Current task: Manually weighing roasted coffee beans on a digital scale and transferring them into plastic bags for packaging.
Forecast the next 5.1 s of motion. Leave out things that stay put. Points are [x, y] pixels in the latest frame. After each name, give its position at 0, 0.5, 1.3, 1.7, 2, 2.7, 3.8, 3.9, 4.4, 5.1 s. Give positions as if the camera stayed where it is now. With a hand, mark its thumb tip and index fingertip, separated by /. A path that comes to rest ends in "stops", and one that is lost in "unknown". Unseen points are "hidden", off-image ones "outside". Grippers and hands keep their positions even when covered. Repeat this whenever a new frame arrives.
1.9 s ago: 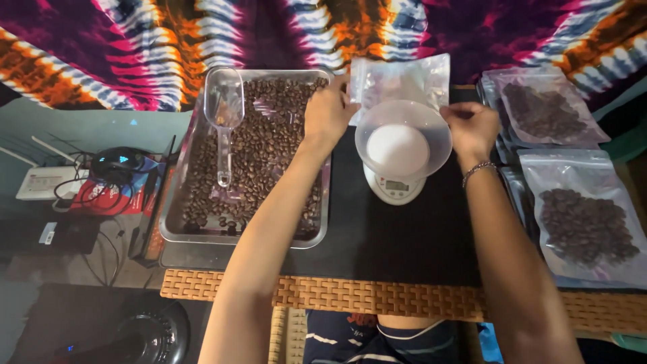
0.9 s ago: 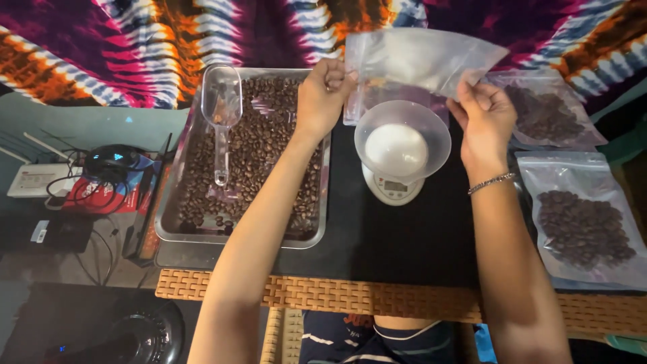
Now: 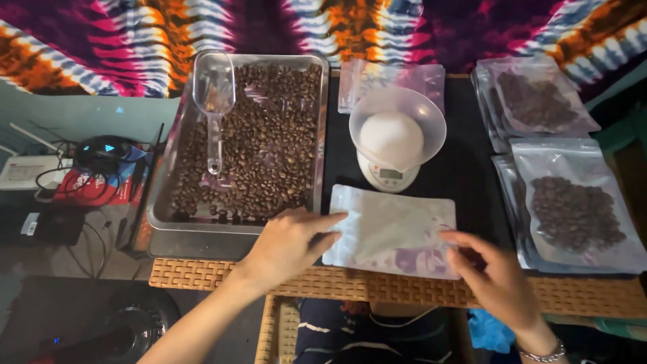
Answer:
handful of roasted coffee beans: hidden hidden hidden hidden hidden hidden [411, 123] [411, 124] [400, 138] [398, 140]
left hand: [337, 238]/[346, 215] [321, 172]/[308, 184] [309, 96]/[314, 89] [309, 174]/[314, 134] [302, 202]/[309, 158] [305, 154]/[288, 151] [419, 124]/[406, 123] [411, 125]/[405, 126] [401, 131]/[415, 119] [404, 116]/[424, 113]
right hand: [450, 254]/[439, 236] [451, 186]/[464, 202] [474, 133]/[457, 149] [472, 135]/[458, 150] [470, 135]/[455, 149] [467, 137]/[454, 155] [468, 137]/[454, 152] [468, 137]/[454, 152] [466, 137]/[454, 155] [468, 135]/[451, 156]

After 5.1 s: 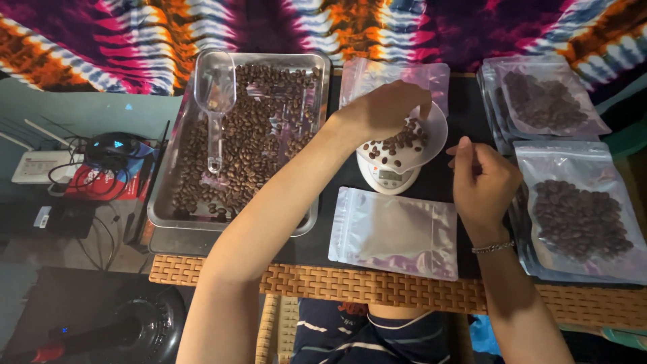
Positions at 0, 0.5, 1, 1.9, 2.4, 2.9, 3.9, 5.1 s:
left hand: [403, 115]/[425, 112] [356, 89]/[358, 76] [302, 197]/[303, 130] [287, 152]/[305, 150] [295, 147]/[308, 148] [350, 112]/[339, 118] [386, 116]/[390, 95] [289, 209]/[302, 170]
right hand: [466, 136]/[450, 157] [468, 136]/[471, 122] [462, 138]/[468, 122] [462, 136]/[457, 129] [461, 135]/[459, 130] [466, 139]/[460, 131] [464, 140]/[459, 132] [460, 137]/[455, 136]

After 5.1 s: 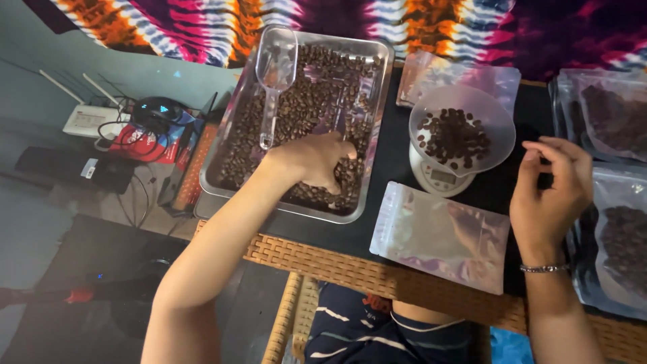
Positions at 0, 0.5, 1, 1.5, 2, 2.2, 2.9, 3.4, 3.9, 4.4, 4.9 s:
left hand: [336, 196]/[353, 159] [351, 166]/[337, 175] [341, 148]/[330, 157] [373, 112]/[351, 125] [478, 120]/[452, 134] [471, 123]/[456, 135] [446, 144]/[456, 132] [436, 133]/[418, 118] [356, 145]/[348, 112] [348, 175]/[351, 139] [340, 195]/[353, 156]
right hand: [535, 147]/[527, 145] [536, 147]/[527, 145] [539, 149]/[529, 143] [537, 148]/[533, 144] [539, 151]/[533, 146] [542, 150]/[535, 143] [520, 178]/[480, 149] [550, 167]/[510, 133] [542, 158]/[533, 120] [546, 160]/[529, 123] [550, 165]/[514, 133]

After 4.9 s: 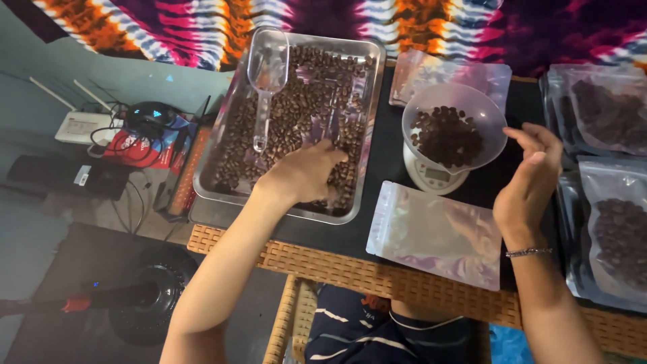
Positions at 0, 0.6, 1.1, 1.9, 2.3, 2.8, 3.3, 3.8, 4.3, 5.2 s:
left hand: [335, 197]/[347, 158] [337, 155]/[328, 166] [339, 159]/[343, 166] [464, 138]/[467, 136] [463, 140]/[478, 134] [455, 123]/[460, 118] [432, 105]/[436, 98] [476, 138]/[456, 138] [418, 103]/[418, 86] [350, 148]/[344, 134]
right hand: [541, 162]/[506, 131] [540, 163]/[500, 134] [539, 162]/[497, 135] [538, 158]/[498, 137] [540, 159]/[499, 136] [495, 184]/[451, 153] [489, 171]/[458, 145] [517, 181]/[473, 139] [535, 179]/[496, 131] [540, 179]/[499, 132]

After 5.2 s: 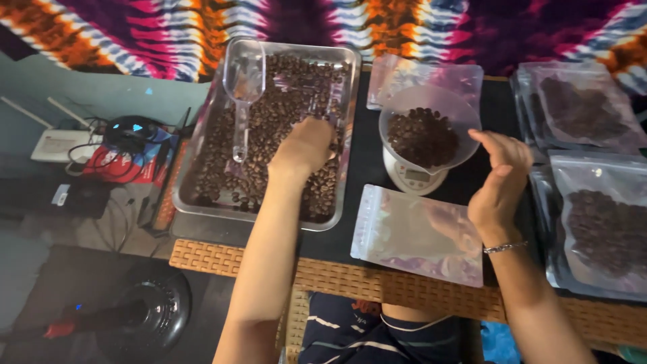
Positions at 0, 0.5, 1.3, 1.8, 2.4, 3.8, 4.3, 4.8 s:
left hand: [330, 154]/[324, 140] [322, 141]/[332, 130] [318, 163]/[335, 160] [321, 151]/[331, 150] [324, 149]/[329, 140] [422, 126]/[424, 123] [417, 124]/[424, 118] [345, 110]/[345, 98]
right hand: [511, 176]/[472, 132] [505, 171]/[470, 134] [506, 169]/[470, 134] [506, 169]/[472, 133] [510, 171]/[476, 129] [457, 160]/[431, 146] [487, 162]/[458, 127] [516, 153]/[497, 115]

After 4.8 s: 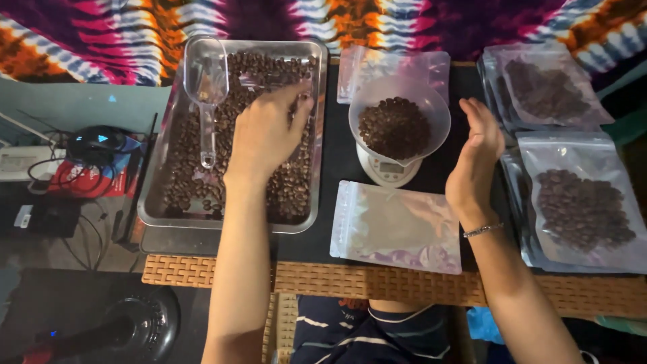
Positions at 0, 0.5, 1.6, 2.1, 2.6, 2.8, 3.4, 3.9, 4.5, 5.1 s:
left hand: [311, 106]/[310, 94] [304, 127]/[295, 108] [306, 175]/[308, 155] [298, 180]/[305, 172] [296, 180]/[299, 166] [294, 171]/[298, 165] [408, 130]/[402, 115] [411, 115]/[410, 107] [420, 92]/[409, 89] [319, 115]/[313, 104]
right hand: [482, 139]/[463, 101] [476, 142]/[457, 105] [470, 148]/[451, 108] [465, 151]/[447, 109] [467, 150]/[448, 107] [465, 151]/[449, 107] [469, 148]/[452, 106] [477, 146]/[457, 103] [484, 152]/[453, 106] [471, 148]/[451, 107]

